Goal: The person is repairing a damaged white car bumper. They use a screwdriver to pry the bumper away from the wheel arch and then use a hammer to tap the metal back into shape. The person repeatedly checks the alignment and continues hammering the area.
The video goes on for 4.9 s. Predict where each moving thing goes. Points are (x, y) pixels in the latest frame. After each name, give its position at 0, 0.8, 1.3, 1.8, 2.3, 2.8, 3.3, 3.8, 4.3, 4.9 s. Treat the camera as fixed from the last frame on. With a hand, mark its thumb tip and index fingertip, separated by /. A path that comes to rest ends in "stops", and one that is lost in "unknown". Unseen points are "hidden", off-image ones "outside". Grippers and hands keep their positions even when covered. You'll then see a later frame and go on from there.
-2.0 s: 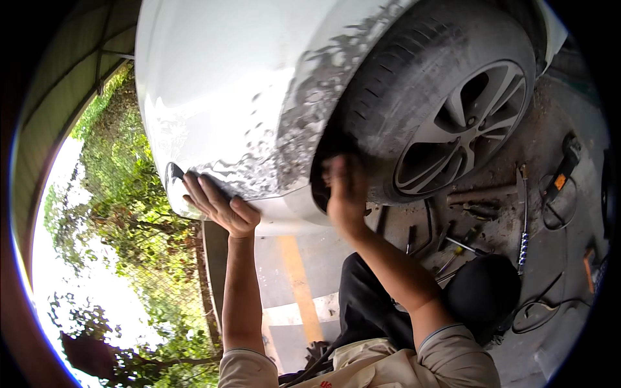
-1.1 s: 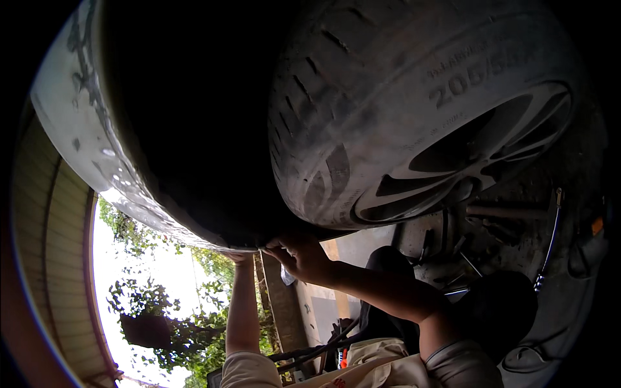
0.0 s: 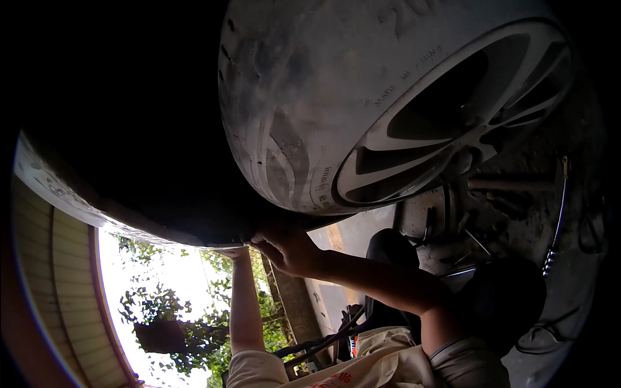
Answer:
left hand: (235, 226)/(215, 238) (235, 225)/(213, 242) (243, 225)/(210, 243) (247, 231)/(212, 248) (256, 240)/(231, 236) (332, 214)/(340, 209) (389, 248)/(389, 241) (392, 260)/(392, 254) (401, 255)/(403, 249) (396, 257)/(396, 248)
right hand: (251, 248)/(254, 242) (255, 249)/(248, 228) (250, 248)/(249, 238) (246, 251)/(252, 246) (255, 240)/(268, 236) (269, 227)/(292, 222) (360, 240)/(367, 230) (462, 255)/(463, 250) (433, 250)/(434, 249) (459, 241)/(463, 236)

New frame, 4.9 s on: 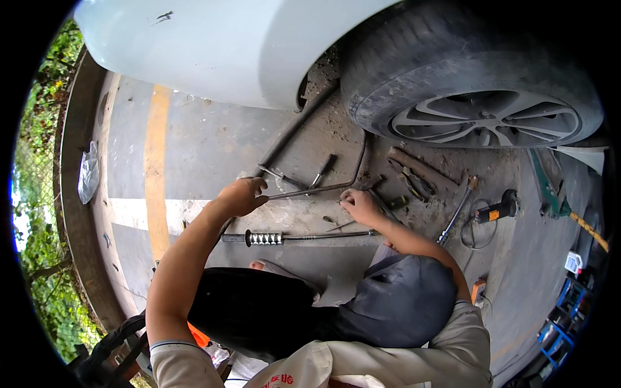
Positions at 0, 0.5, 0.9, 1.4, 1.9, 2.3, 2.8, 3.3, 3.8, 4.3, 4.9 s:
short black-handled nut driver: (323, 171) (323, 171) (323, 171) (323, 171) (323, 171) (323, 171) (323, 171) (322, 163) (339, 199) hidden hidden
metal T-handle wrench: (384, 208) (384, 208) (381, 200) (398, 187) stops
left hand: (266, 199)/(264, 187) (275, 198)/(274, 186) (276, 195)/(275, 183) (276, 196)/(275, 184) (271, 197)/(269, 185) (302, 185)/(300, 177) (276, 153)/(278, 154) (254, 173)/(254, 175) (301, 159)/(296, 160) (325, 167)/(315, 163) (288, 153)/(279, 159)
right hand: (341, 203)/(345, 199) (391, 179)/(392, 178) (385, 207)/(386, 199) (359, 209)/(357, 203) (335, 198)/(329, 193) (346, 185)/(332, 186) (301, 174)/(301, 180) (302, 201)/(303, 185) (336, 168)/(314, 169) (336, 196)/(342, 164) (349, 186)/(348, 169)

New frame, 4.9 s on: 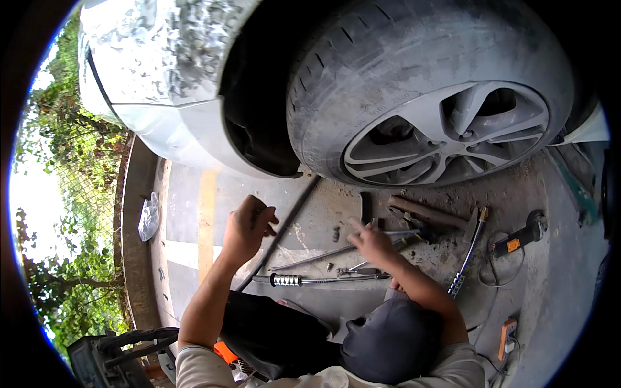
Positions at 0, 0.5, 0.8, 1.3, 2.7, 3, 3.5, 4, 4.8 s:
long black-handled socket screwdriver: (306, 228) (307, 224) (305, 225) (289, 220) (323, 190) (330, 182) hidden hidden (184, 154)
small metal bolt: hidden hidden (240, 203) (251, 210) (315, 183) (359, 136) hidden hidden hidden
left hand: (272, 209)/(267, 214) (254, 213)/(255, 219) (232, 197)/(239, 202) (243, 202)/(245, 207) (288, 175)/(246, 143) (305, 152)/(282, 111) (337, 146)/(272, 99) (347, 137)/(262, 83) (334, 151)/(259, 89)
right hand: (350, 235)/(350, 220) (317, 239)/(312, 227) (326, 237)/(317, 226) (324, 232)/(312, 222) (333, 213)/(330, 195) (330, 210)/(321, 190) (319, 199)/(315, 181) (252, 214)/(248, 193) (218, 192)/(213, 165)

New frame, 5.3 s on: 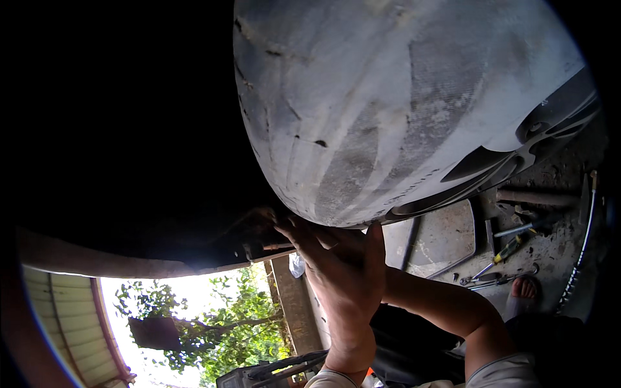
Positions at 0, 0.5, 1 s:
right hand: (314, 266)/(303, 242) (323, 251)/(311, 224) (324, 246)/(310, 226)

